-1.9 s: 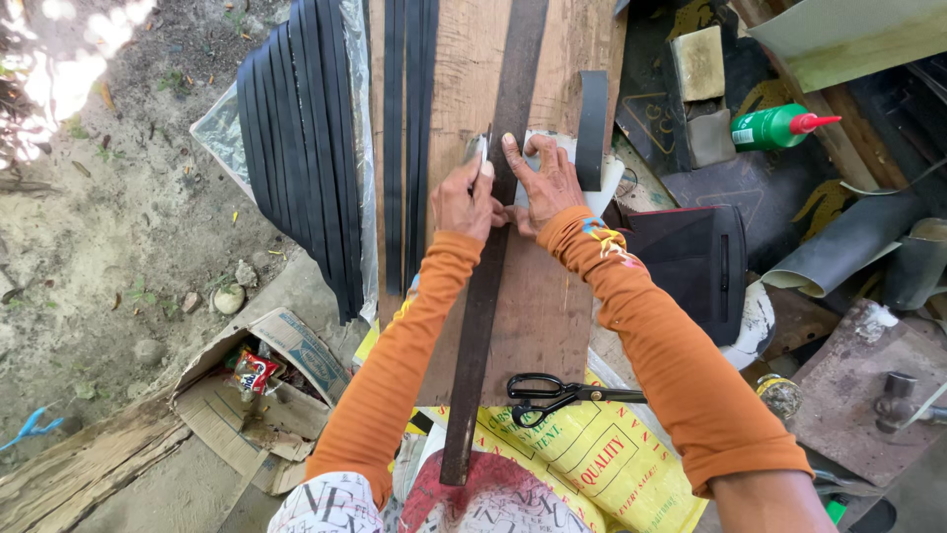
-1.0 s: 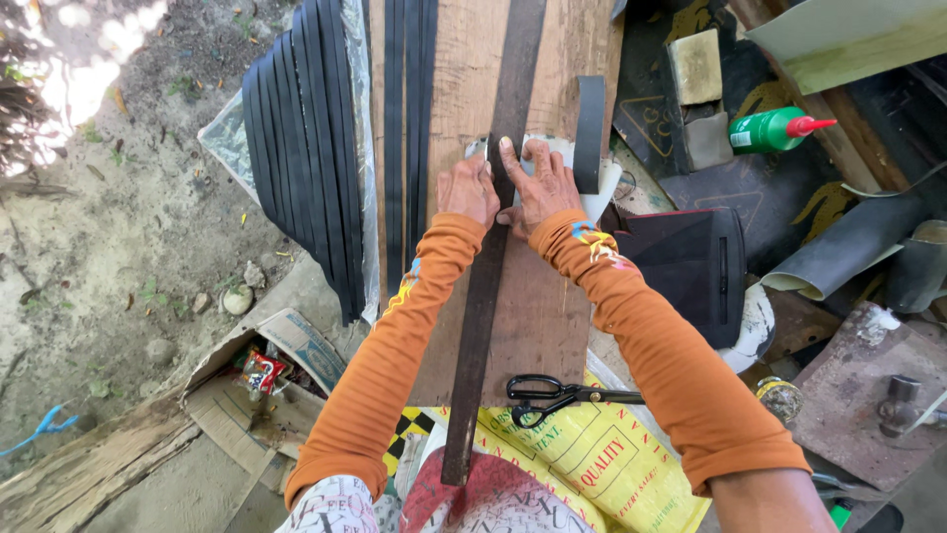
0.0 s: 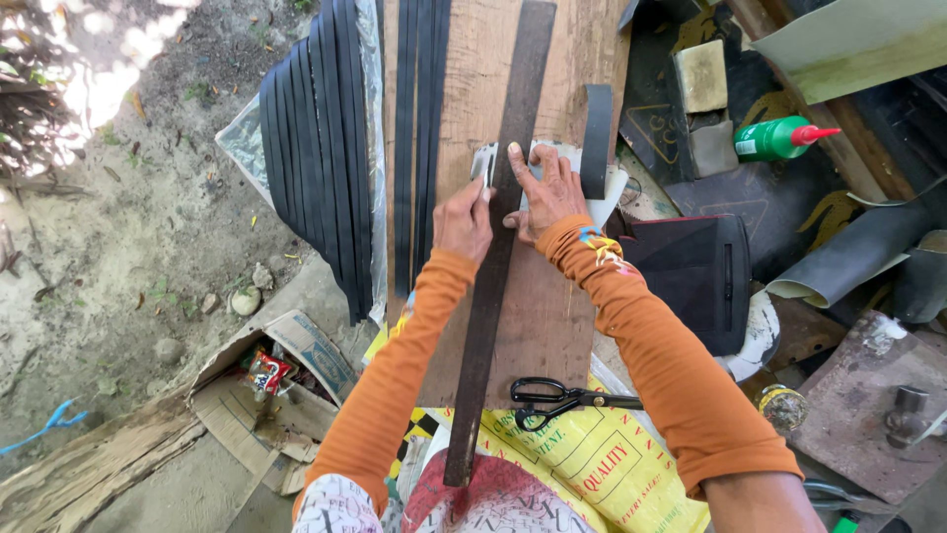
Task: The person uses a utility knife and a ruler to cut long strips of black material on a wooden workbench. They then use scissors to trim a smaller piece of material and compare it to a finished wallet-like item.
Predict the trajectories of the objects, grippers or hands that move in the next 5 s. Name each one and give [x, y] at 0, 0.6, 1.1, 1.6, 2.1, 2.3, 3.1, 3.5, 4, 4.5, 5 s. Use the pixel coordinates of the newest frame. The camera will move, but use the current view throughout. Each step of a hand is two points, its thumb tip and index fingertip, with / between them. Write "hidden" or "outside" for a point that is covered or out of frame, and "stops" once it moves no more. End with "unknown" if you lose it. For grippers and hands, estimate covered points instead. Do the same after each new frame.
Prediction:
utility knife: [485, 169] [489, 157] [482, 231] [466, 302] [458, 341] [436, 344] [430, 364] [439, 355] [441, 336] stops
long metal ruler: [497, 243] [497, 243] [497, 243] [495, 243] [495, 249] [485, 261] [485, 273] [482, 287] [482, 266] [478, 263] [484, 249]
white-backed leather scrap: [553, 178] [553, 178] [553, 178] [553, 178] [560, 203] [564, 178] [553, 175] [560, 175] [560, 174] [550, 171] [550, 171]
short wide black strip: [595, 141] [595, 141] [595, 141] [595, 141] [595, 141] [595, 141] [595, 141] [595, 141] [595, 141] [669, 156] [529, 172]
left hand: [480, 191]/[484, 183] [489, 165]/[490, 174] [481, 245]/[482, 246] [496, 327]/[460, 302] [477, 347]/[458, 344] [456, 349]/[444, 344] [452, 361]/[446, 356] [452, 359]/[446, 354] [453, 339]/[445, 336] stops
right hand: [513, 223]/[512, 145] [513, 223]/[511, 144] [514, 220]/[513, 143] [533, 201]/[554, 136] [611, 187]/[622, 165] [621, 209]/[632, 197] [581, 189]/[590, 182] [610, 183]/[619, 172] [613, 189]/[632, 171] [666, 176]/[671, 157] [537, 154]/[528, 158]

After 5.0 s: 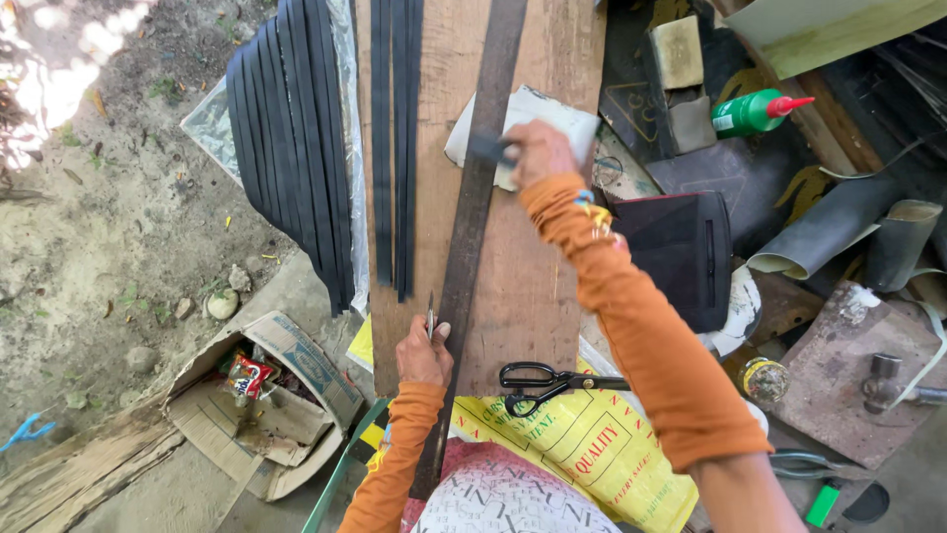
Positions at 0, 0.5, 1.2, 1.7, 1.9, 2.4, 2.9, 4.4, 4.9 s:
short wide black strip: [511, 154] [519, 136] [530, 138] [530, 138] [529, 138] [528, 137] [529, 136] [523, 139] [521, 139]
right hand: [518, 137]/[510, 142] [545, 157]/[521, 124] [536, 197]/[521, 147] [535, 196]/[516, 149] [537, 196]/[517, 149] [541, 160]/[532, 140] [549, 160]/[532, 142] [529, 176]/[498, 130] [528, 176]/[495, 128]

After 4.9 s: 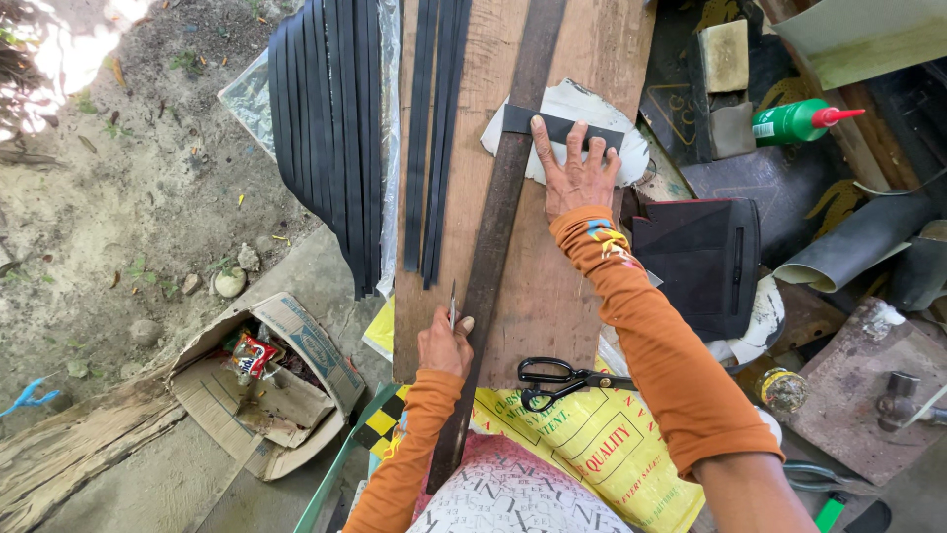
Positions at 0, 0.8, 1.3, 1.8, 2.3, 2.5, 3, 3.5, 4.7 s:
utility knife: [451, 311] [454, 307] [454, 307] [454, 306] [455, 307] [453, 310] [462, 181] [504, 109] [492, 188]
short wide black strip: [562, 130] [560, 129] [599, 121] stops
left hand: [465, 320]/[454, 319] [468, 322]/[456, 320] [468, 321]/[455, 319] [462, 321]/[455, 318] [469, 320]/[454, 318] [470, 321]/[456, 319] [467, 189]/[479, 194] [505, 113]/[507, 103] [493, 197]/[491, 199]
right hand: [562, 169]/[535, 118] [548, 145]/[541, 120] [577, 140]/[557, 93] [520, 164]/[534, 85] [516, 168]/[532, 84] [519, 169]/[532, 87] stops

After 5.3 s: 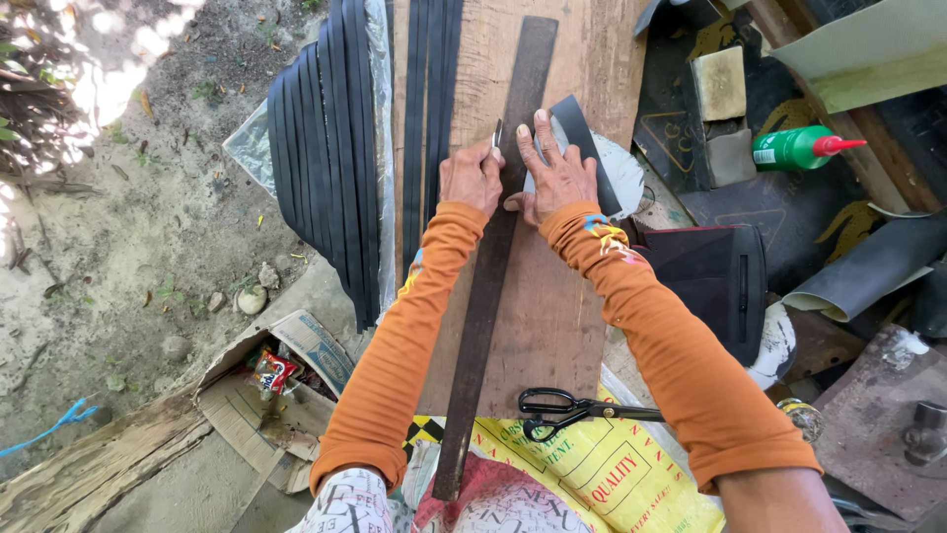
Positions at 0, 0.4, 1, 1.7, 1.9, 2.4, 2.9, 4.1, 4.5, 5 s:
utility knife: [496, 142] [497, 140] [487, 206] [472, 272] [469, 270] [474, 271] [474, 269] [480, 215] stops
long metal ruler: [493, 259] [493, 259] [493, 259] [495, 262] [496, 258] [488, 267] [488, 267] [497, 193] stops
white-backed leather scrap: [567, 170] [567, 170] [567, 170] [567, 170] [567, 170] [567, 170] [567, 170] [623, 281] [699, 284] [668, 256]
short wide black strip: [587, 152] [587, 152] [587, 152] [587, 152] [609, 153] [608, 175] [683, 161] [678, 59] stops
black-handled scissors: [587, 409] [587, 409] [587, 409] [587, 409] [587, 409] [587, 409] [587, 409] [587, 409] [619, 403] [619, 400]
left hand: [495, 147]/[501, 142] [497, 150]/[496, 151] [488, 218]/[488, 214] [502, 292]/[469, 278] [499, 297]/[467, 286] [497, 293]/[468, 292] [498, 295]/[469, 292] [613, 312]/[600, 276] [670, 330]/[660, 298] [667, 310]/[655, 263]
right hand: [525, 205]/[522, 129] [520, 208]/[524, 128] [517, 204]/[522, 127] [527, 190]/[557, 125] [577, 178]/[616, 132] [596, 190]/[627, 154] [701, 192]/[763, 151] [609, 361]/[617, 351] [542, 452]/[563, 427] [596, 460]/[635, 454]

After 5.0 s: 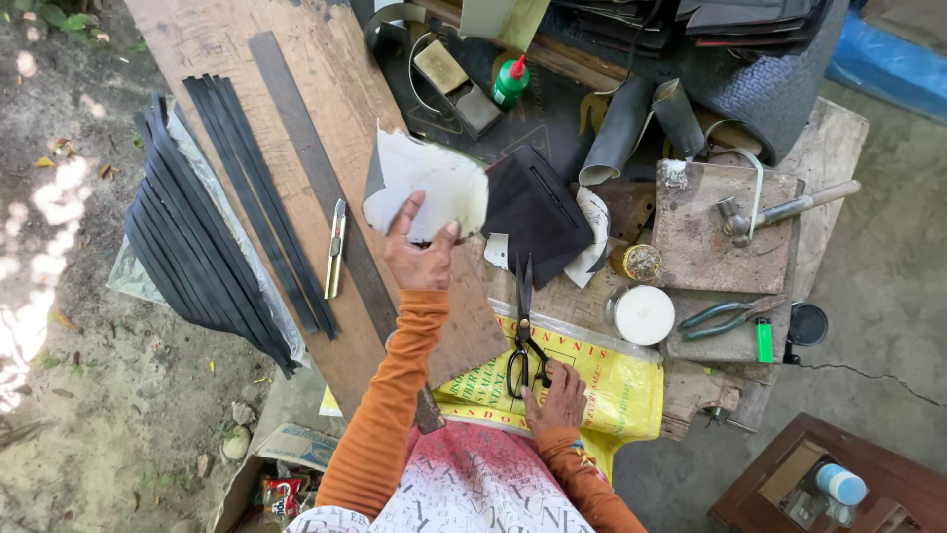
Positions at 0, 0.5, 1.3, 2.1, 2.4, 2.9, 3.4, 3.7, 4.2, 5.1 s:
white-backed leather scrap: [426, 187] [422, 200] [380, 201] [407, 192] [397, 195] [388, 165] [393, 166] [394, 167] stops
black-handled scissors: [524, 333] [526, 328] [483, 330] [530, 158] [510, 159] [506, 288] [469, 271] stops
left hand: [453, 225]/[425, 197] [447, 239]/[410, 208] [405, 244]/[360, 220] [428, 247]/[380, 220] [437, 247]/[400, 209] [408, 216]/[362, 195] [410, 221]/[373, 206] [411, 221]/[375, 208] [415, 220]/[378, 208] [420, 225]/[390, 217]
right hand: [527, 390]/[551, 365] [531, 377]/[549, 353] [512, 378]/[508, 358] [484, 225]/[502, 232] [471, 223]/[487, 230] [484, 348]/[482, 351] [453, 341]/[455, 325] [452, 338]/[457, 329] [451, 334]/[458, 332] [462, 335]/[467, 331]

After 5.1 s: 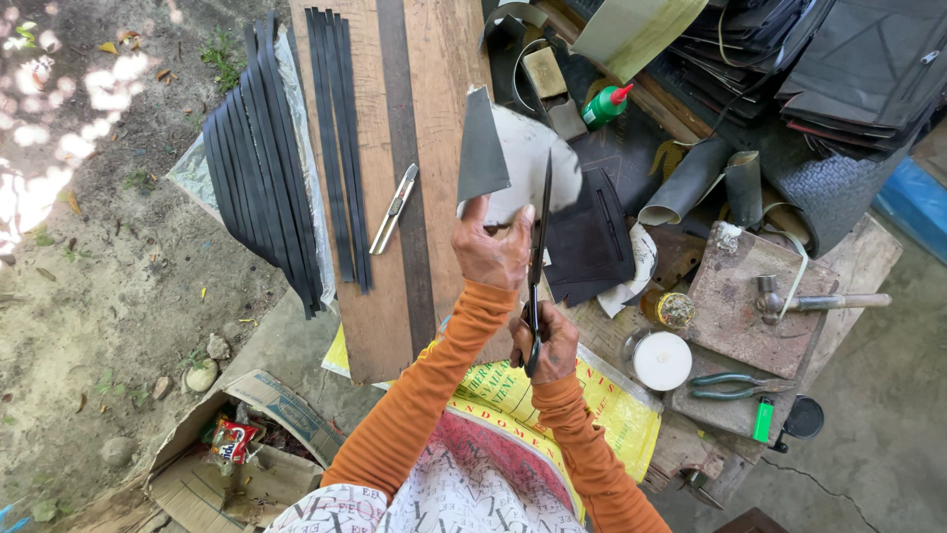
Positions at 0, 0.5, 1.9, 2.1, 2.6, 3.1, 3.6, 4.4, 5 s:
white-backed leather scrap: [516, 160] [522, 187] [533, 223] [536, 213] [531, 200] [525, 192] [511, 161] [524, 155] [524, 153]
black-handled scissors: [536, 264] [547, 255] [610, 195] [606, 200] [620, 202] [620, 192] [607, 239] [558, 276] [558, 276]
left hand: [531, 208]/[504, 194] [538, 232]/[516, 219] [524, 268]/[505, 189] [520, 258]/[504, 183] [519, 260]/[513, 197] [532, 247]/[515, 200] [530, 227]/[492, 161] [537, 222]/[501, 150] [538, 221]/[500, 149]
right hand: [520, 325]/[523, 323] [530, 310]/[529, 307] [572, 257]/[575, 251] [567, 265]/[568, 257] [576, 265]/[581, 252] [568, 251]/[578, 238] [566, 288]/[571, 295] [529, 336]/[532, 324] [532, 337]/[530, 324]

